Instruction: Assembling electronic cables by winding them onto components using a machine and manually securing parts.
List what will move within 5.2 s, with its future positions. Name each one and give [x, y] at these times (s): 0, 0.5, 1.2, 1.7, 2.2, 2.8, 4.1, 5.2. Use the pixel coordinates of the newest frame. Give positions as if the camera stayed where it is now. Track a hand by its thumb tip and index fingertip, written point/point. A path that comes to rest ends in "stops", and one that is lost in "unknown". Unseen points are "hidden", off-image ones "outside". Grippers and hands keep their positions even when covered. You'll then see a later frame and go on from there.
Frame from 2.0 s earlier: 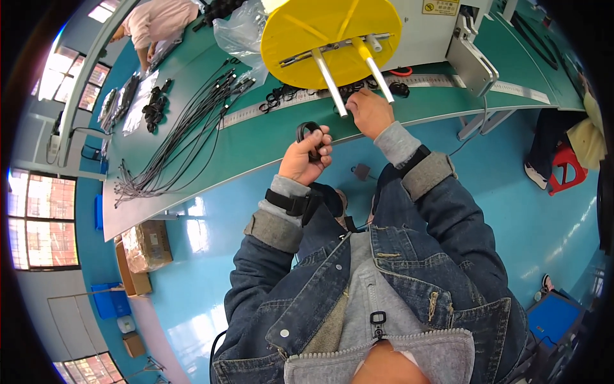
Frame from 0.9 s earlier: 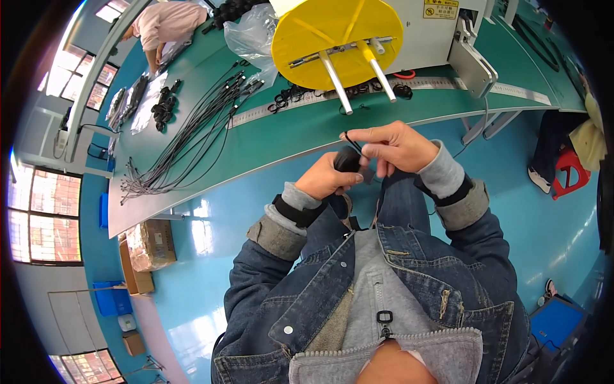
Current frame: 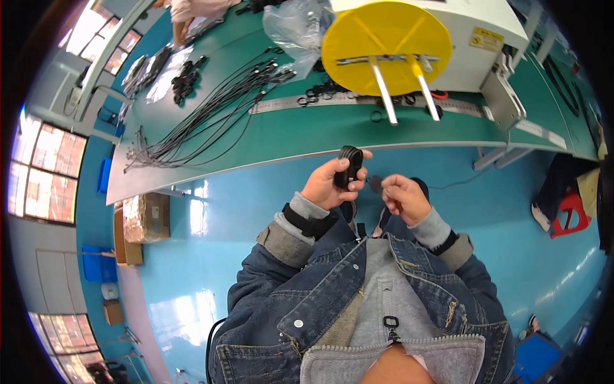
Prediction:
black cable: [348, 166] [324, 168] [212, 59] stops
black cable: hidden hidden [240, 122] [196, 68] [297, 202] [353, 87] [401, 87] [406, 97]
left hand: [341, 159]/[366, 158] [300, 139]/[316, 156] [257, 121]/[254, 122] [204, 73]/[211, 72] [333, 206]/[349, 196] [373, 86]/[372, 80] [371, 100]/[369, 86] [398, 102]/[390, 66]
right hand: [386, 190]/[383, 186] [398, 199]/[396, 200] [393, 199]/[391, 201] [406, 206]/[403, 206] [435, 181]/[435, 163] [426, 92]/[430, 84] [429, 173]/[429, 173] [400, 110]/[434, 71]

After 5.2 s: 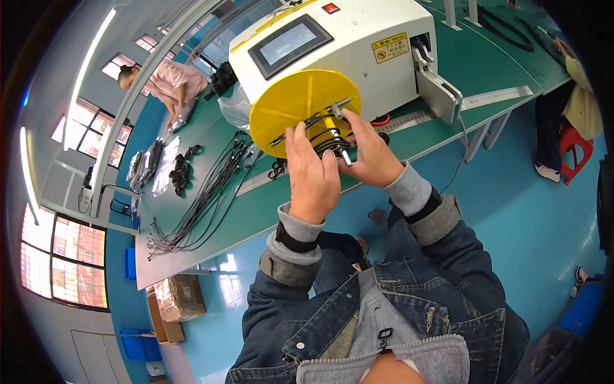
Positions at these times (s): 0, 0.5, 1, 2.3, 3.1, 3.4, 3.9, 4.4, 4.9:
black cable: [331, 147] [334, 145] [337, 149] [349, 221] [312, 211] [323, 224] [342, 234] [304, 224] [171, 161]
small black elastic band: hidden hidden hidden hidden [335, 208] [345, 227] [340, 225] hidden hidden
left hand: [325, 155]/[305, 129] [333, 157]/[321, 138] [333, 160]/[328, 151] [358, 235]/[357, 234] [333, 212]/[330, 204] [345, 229]/[343, 221] [354, 248]/[357, 234] [296, 221]/[323, 209] [209, 178]/[210, 179]
right hand: [334, 158]/[348, 109] [332, 161]/[343, 129] [337, 156]/[347, 149] [355, 219]/[355, 205] [341, 201]/[340, 211] [354, 235]/[347, 233] [350, 240]/[335, 216] [367, 227]/[367, 224] [380, 240]/[380, 242]

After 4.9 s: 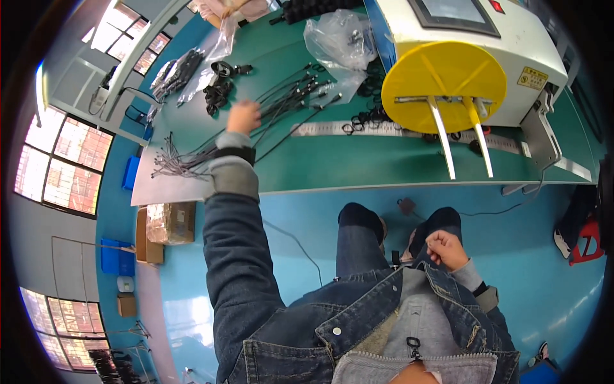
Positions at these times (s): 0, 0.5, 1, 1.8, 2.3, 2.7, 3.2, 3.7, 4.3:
black cable: [264, 156] [261, 137] [370, 227] [432, 117] [450, 114] [461, 127] [475, 139] [489, 148] [486, 139]
left hand: [263, 104]/[263, 105] [286, 123]/[282, 122] [401, 222]/[409, 214] [430, 119]/[429, 116] [425, 117]/[424, 111] [420, 127]/[417, 114] [424, 154]/[422, 141] [458, 152]/[458, 142] [453, 151]/[445, 103]
right hand: [430, 243]/[428, 244] [429, 239]/[428, 240] [472, 226]/[486, 213] [464, 129]/[473, 128] [479, 162]/[489, 169] [466, 213]/[469, 216] [460, 217]/[462, 220] [470, 169]/[479, 169] [453, 154]/[474, 110]

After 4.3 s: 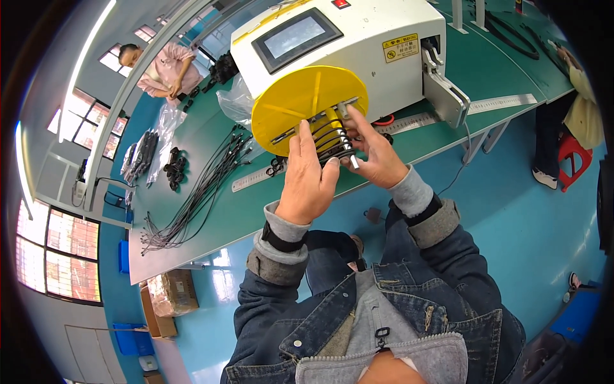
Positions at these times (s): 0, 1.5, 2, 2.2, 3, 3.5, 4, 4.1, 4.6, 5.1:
black cable: [329, 142] [352, 222] [347, 234] [345, 239] [347, 227] [349, 225] [350, 226] [350, 227] [350, 235] [351, 228]
left hand: [331, 161]/[308, 126] [359, 238]/[362, 237] [353, 245]/[361, 242] [349, 249]/[352, 249] [347, 234]/[344, 233] [348, 229]/[341, 230] [350, 232]/[346, 235] [348, 231]/[345, 233] [361, 247]/[361, 237] [368, 241]/[366, 234]
right hand: [338, 162]/[347, 114] [356, 223]/[358, 214] [351, 232]/[356, 223] [350, 235]/[355, 227] [363, 218]/[367, 216] [362, 216]/[366, 212] [361, 218]/[367, 214] [362, 217]/[367, 215] [354, 229]/[358, 221] [359, 232]/[356, 219]

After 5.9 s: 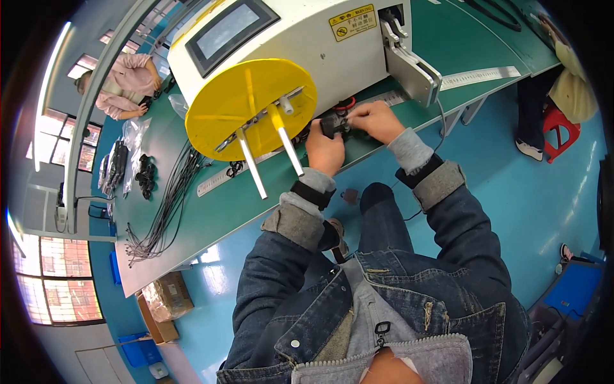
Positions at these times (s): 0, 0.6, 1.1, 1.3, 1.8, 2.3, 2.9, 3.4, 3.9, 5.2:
black cable: [330, 126] [304, 151] [314, 141] [305, 142] [297, 152] [295, 192] [312, 223] [293, 218] [296, 217] [305, 220]
small black elastic band: [346, 122] [343, 121] [325, 133] [327, 133] [334, 138] [309, 199] [289, 231] hidden hidden hidden
left hand: [338, 131]/[326, 124] [323, 150]/[315, 140] [330, 144]/[322, 141] [319, 146]/[311, 144] [313, 158]/[307, 150] [305, 208]/[304, 199] [302, 254]/[311, 245] [253, 214]/[299, 209] [255, 214]/[293, 217] [284, 227]/[301, 227]
right hand: [348, 120]/[349, 117] [345, 116]/[342, 119] [328, 133]/[328, 138] [329, 133]/[332, 137] [335, 134]/[336, 138] [313, 196]/[304, 197] [306, 239]/[287, 227] [319, 205]/[317, 200] [322, 199]/[319, 199] [292, 225]/[288, 217]

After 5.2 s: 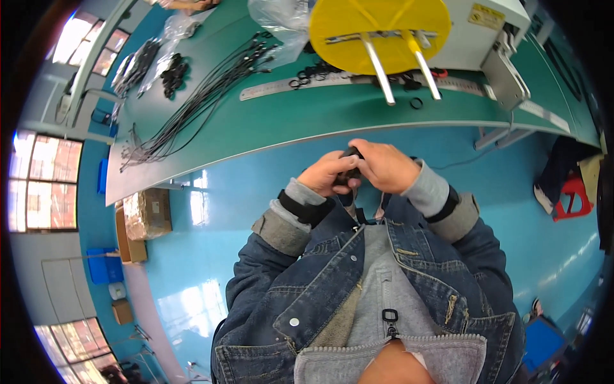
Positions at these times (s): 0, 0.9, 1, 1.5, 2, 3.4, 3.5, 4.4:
black cable: [349, 164] [235, 25] stops
black cable: hidden hidden [220, 103] [216, 133] [277, 157] [353, 51] [354, 52] [369, 54]
left hand: [353, 156]/[364, 164] [235, 86]/[223, 86] [238, 90]/[230, 90] [224, 121]/[225, 111] [289, 156]/[293, 150] [370, 51]/[370, 46] [370, 51]/[369, 47] [355, 67]/[353, 54]
right hand: [355, 159]/[352, 149] [371, 182]/[368, 178] [368, 182]/[366, 179] [376, 153]/[376, 122] [401, 142]/[400, 118] [419, 57]/[424, 55] [421, 57]/[427, 56] [431, 142]/[429, 142]

